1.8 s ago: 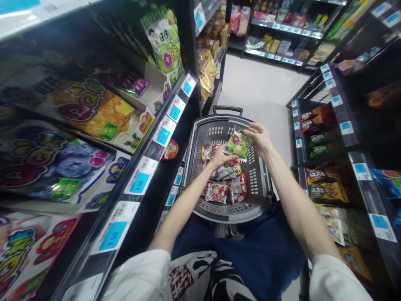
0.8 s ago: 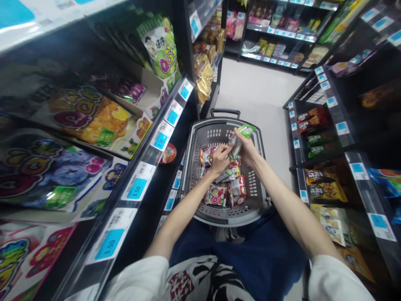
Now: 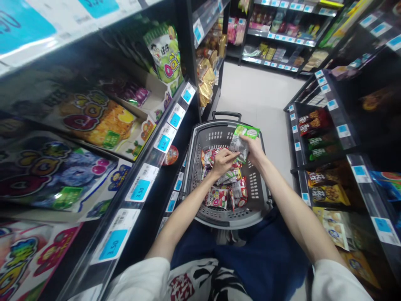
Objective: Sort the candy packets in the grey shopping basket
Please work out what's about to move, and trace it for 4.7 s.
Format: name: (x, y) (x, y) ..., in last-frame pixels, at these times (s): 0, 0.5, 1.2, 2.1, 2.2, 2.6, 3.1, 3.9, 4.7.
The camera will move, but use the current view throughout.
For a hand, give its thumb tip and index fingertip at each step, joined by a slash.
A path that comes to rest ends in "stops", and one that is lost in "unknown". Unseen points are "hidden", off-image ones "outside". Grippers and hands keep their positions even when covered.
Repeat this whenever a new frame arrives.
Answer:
green QQ candy packet: (243, 143) (245, 142) (237, 137) (249, 128) (248, 130) (247, 131) (244, 133) (244, 133) (242, 131)
left hand: (235, 156)/(240, 154) (235, 156)/(240, 153) (233, 151)/(230, 150) (186, 74)/(187, 68) (186, 75)/(186, 70) (184, 77)/(181, 71) (188, 76)/(192, 82) unknown
right hand: (239, 133)/(242, 134) (252, 124)/(248, 133) (236, 144)/(240, 131) (244, 132)/(253, 129) (244, 133)/(253, 130) (242, 134)/(251, 130) (239, 136)/(249, 131) stops

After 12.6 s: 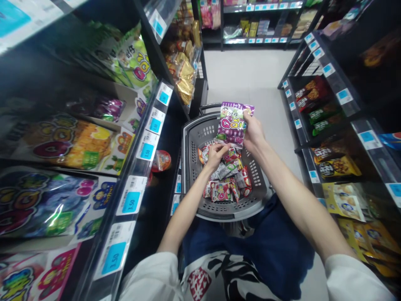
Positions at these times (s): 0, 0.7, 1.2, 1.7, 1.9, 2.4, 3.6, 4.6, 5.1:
purple grape QQ candy packet: (234, 124) (235, 128) (238, 123) (244, 126) (244, 125) (238, 127) (234, 130) (240, 124) (242, 125)
left hand: (231, 145)/(227, 153) (229, 146)/(225, 154) (220, 137)/(220, 146) (221, 139)/(220, 148) (222, 140)/(221, 148) (236, 147)/(230, 158) (234, 150)/(227, 157) (226, 140)/(224, 147) (224, 139)/(220, 148)
right hand: (243, 108)/(239, 112) (247, 108)/(243, 116) (248, 103)/(244, 111) (241, 107)/(250, 111) (241, 107)/(250, 111) (237, 109)/(242, 114) (237, 110)/(241, 116) (240, 106)/(244, 111) (244, 104)/(249, 111)

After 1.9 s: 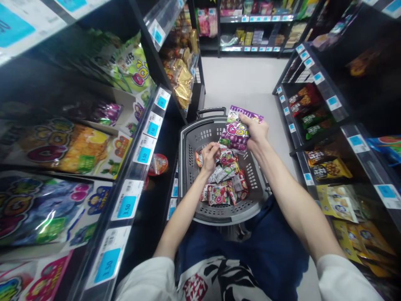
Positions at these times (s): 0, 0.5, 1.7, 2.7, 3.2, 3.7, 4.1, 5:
purple grape QQ candy packet: (240, 130) (234, 131) (231, 134) (236, 129) (238, 129) (235, 130) stops
left hand: (219, 144)/(218, 152) (232, 151)/(226, 162) (230, 153)/(224, 160) (223, 144)/(221, 150) (221, 143)/(217, 152) stops
right hand: (237, 112)/(246, 116) (233, 114)/(238, 118) (233, 115)/(237, 120) (236, 111)/(240, 116) (240, 109)/(245, 116) (235, 109)/(239, 117) stops

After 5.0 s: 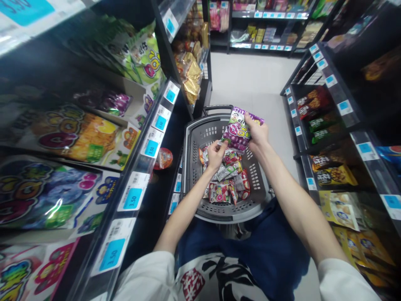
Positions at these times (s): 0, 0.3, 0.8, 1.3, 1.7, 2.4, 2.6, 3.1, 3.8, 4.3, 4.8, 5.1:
purple grape QQ candy packet: (241, 129) (242, 129) (242, 128) (242, 128) (243, 127) (243, 127) (243, 127) (242, 127) (244, 128) (239, 132) (226, 130) (227, 127)
left hand: (228, 141)/(222, 151) (235, 145)/(223, 152) (235, 147)/(223, 133) (231, 148)/(218, 128) (230, 148)/(218, 128) (225, 143)/(219, 134) (223, 140)/(220, 140) (222, 140)/(220, 142) (224, 138)/(222, 141) (230, 143)/(232, 136) (221, 141)/(219, 130) (223, 143)/(221, 128)
right hand: (242, 110)/(246, 117) (243, 110)/(246, 117) (245, 108)/(248, 117) (247, 107)/(249, 115) (247, 107)/(249, 116) (248, 108)/(249, 116) (246, 108)/(248, 116) (245, 109)/(248, 117) (243, 110)/(249, 116) (231, 118)/(238, 120) (214, 144)/(226, 125) (216, 145)/(226, 122)

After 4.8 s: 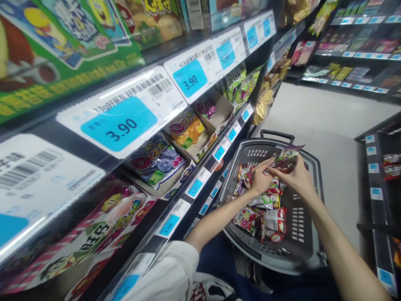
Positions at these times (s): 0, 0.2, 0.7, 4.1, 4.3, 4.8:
purple grape QQ candy packet: (285, 161) (288, 158) (290, 126) (221, 114) stops
left hand: (276, 169)/(279, 157) (280, 172)/(284, 157) (255, 149)/(267, 155) (259, 196)/(260, 195) (259, 213)/(264, 211) (258, 215)/(268, 214)
right hand: (269, 169)/(286, 155) (272, 172)/(289, 153) (263, 140)/(275, 125) (282, 196)/(279, 184) stops

